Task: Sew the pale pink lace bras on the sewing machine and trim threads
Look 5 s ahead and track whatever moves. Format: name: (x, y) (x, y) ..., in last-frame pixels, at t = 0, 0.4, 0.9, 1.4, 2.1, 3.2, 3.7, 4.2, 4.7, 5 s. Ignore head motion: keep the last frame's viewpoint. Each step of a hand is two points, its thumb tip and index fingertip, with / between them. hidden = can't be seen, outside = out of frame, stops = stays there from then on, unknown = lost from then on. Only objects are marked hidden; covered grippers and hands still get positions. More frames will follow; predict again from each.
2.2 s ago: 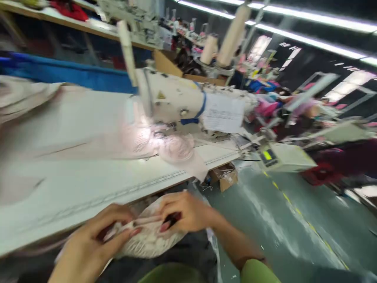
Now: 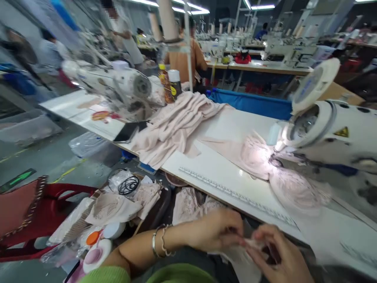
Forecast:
pale pink lace bra: (243, 259) (245, 250) (247, 249) (246, 254) (245, 252) hidden (229, 221) (233, 227) (219, 208) (219, 208)
small thread snips with black blades: hidden (280, 250) (283, 249) (274, 245) (261, 235) hidden (256, 238) (264, 254) (288, 174) (288, 175)
left hand: (251, 247)/(236, 246) (247, 229)/(238, 235) (247, 233)/(234, 237) (257, 235)/(250, 242) (259, 235)/(251, 242) unknown
right hand: (248, 241)/(254, 243) (258, 240)/(261, 241) (264, 236)/(271, 246) (260, 231)/(261, 235) (257, 229)/(255, 230) unknown

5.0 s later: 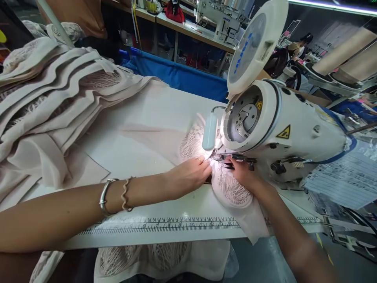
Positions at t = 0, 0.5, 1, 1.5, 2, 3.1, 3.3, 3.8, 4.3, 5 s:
pale pink lace bra: (212, 169) (208, 170) (208, 168) (209, 169) (209, 170) (206, 170) (204, 170) (193, 165) (193, 156) (192, 154)
small thread snips with black blades: (229, 166) (224, 173) (223, 170) (225, 166) (223, 174) (227, 175) (225, 178) (223, 180) stops
left hand: (198, 171)/(201, 176) (195, 163)/(208, 165) (201, 158)/(206, 163) (211, 187)/(200, 175) (209, 179)/(210, 166) (209, 177)/(210, 179) (208, 173)/(210, 177) (202, 163)/(204, 170) (201, 164)/(207, 169) (203, 166)/(201, 173)
right hand: (230, 165)/(222, 159) (230, 172)/(212, 162) (227, 171)/(218, 168) (224, 167)/(220, 166) (231, 172)/(214, 164) (229, 174)/(215, 167) (229, 171)/(215, 171) (228, 171)/(210, 167) (227, 171)/(209, 165) (224, 171)/(212, 173)

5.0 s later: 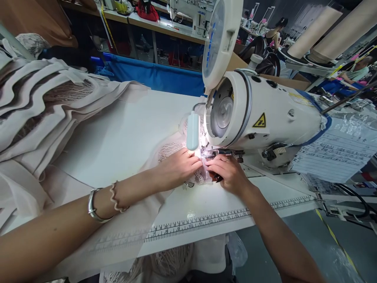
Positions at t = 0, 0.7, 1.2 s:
pale pink lace bra: (181, 156) (178, 151) (177, 147)
left hand: (195, 165)/(194, 172) (196, 170)/(206, 170) (191, 161)/(203, 164)

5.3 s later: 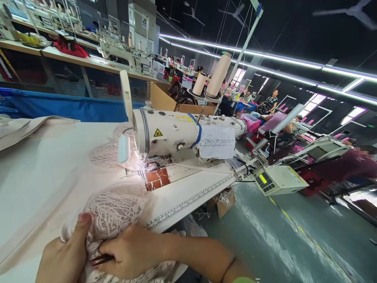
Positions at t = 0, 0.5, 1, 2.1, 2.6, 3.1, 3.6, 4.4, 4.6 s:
pale pink lace bra: (109, 228) (105, 229) (131, 227) (158, 205) stops
small thread snips with black blades: (103, 259) (124, 230) (148, 216) (158, 178) (152, 185) (154, 185) (158, 180) (149, 186) (150, 187)
right hand: (91, 277)/(108, 266) (108, 247)/(124, 242) (146, 218)/(142, 224) (155, 177)/(155, 180) (158, 179)/(148, 174) (159, 181)/(148, 175) (157, 179)/(156, 176) (156, 179)/(147, 175) (156, 179)/(148, 176)

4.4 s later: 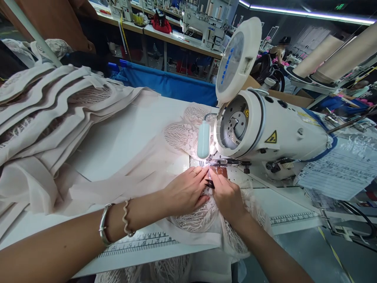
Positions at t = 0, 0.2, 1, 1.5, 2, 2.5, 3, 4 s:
pale pink lace bra: (215, 210) (215, 210) (215, 210) (215, 210) (215, 210) (216, 210) (216, 209) (210, 198)
small thread snips with black blades: (210, 184) (210, 184) (211, 180) (212, 181) (212, 180) (212, 180) (213, 178) (216, 177)
left hand: (209, 196)/(207, 180) (208, 195)/(208, 179) (211, 194)/(209, 172) (211, 195)/(209, 173) (210, 195)/(208, 173) (211, 194)/(208, 170) (211, 192)/(208, 168) (205, 187)/(203, 182)

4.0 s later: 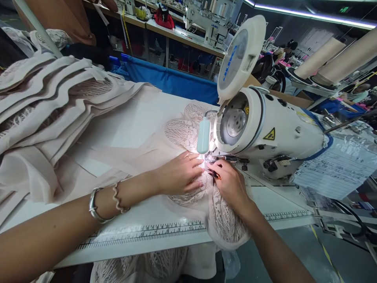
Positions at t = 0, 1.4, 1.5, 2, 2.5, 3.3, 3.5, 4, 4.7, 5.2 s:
pale pink lace bra: (184, 128) (184, 128) (184, 128) (184, 128) (184, 128) (184, 128) (184, 128) (184, 128) (126, 93) (120, 94)
pale pink lace bra: (207, 194) (209, 188) (208, 188) (208, 185) (209, 181) (210, 178) (210, 176) (210, 172) (212, 175) (212, 175)
small thread snips with black blades: (214, 174) (218, 180) (219, 180) (219, 179) (218, 176) (223, 183) (222, 179) (226, 170) (174, 189) (172, 139)
left hand: (203, 183)/(201, 178) (209, 196)/(203, 182) (208, 196)/(201, 183) (208, 197)/(203, 178) (208, 194)/(206, 172) (208, 188)/(207, 170) (208, 188)/(205, 170) (201, 159)/(199, 156) (76, 42)/(124, 59) (59, 32)/(120, 54)
right hand: (217, 173)/(207, 170) (223, 181)/(208, 165) (223, 180)/(208, 166) (221, 177)/(207, 166) (220, 173)/(205, 166) (229, 178)/(210, 172) (227, 176)/(208, 167) (223, 168)/(221, 161) (176, 171)/(172, 196) (179, 124)/(177, 133)

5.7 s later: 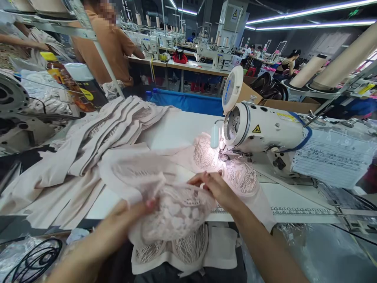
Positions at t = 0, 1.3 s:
pale pink lace bra: (168, 204) outside
small thread snips with black blades: (203, 185) (244, 256)
left hand: (160, 202)/(173, 195) (185, 251)/(167, 266)
right hand: (197, 174)/(194, 192) (232, 257)/(241, 274)

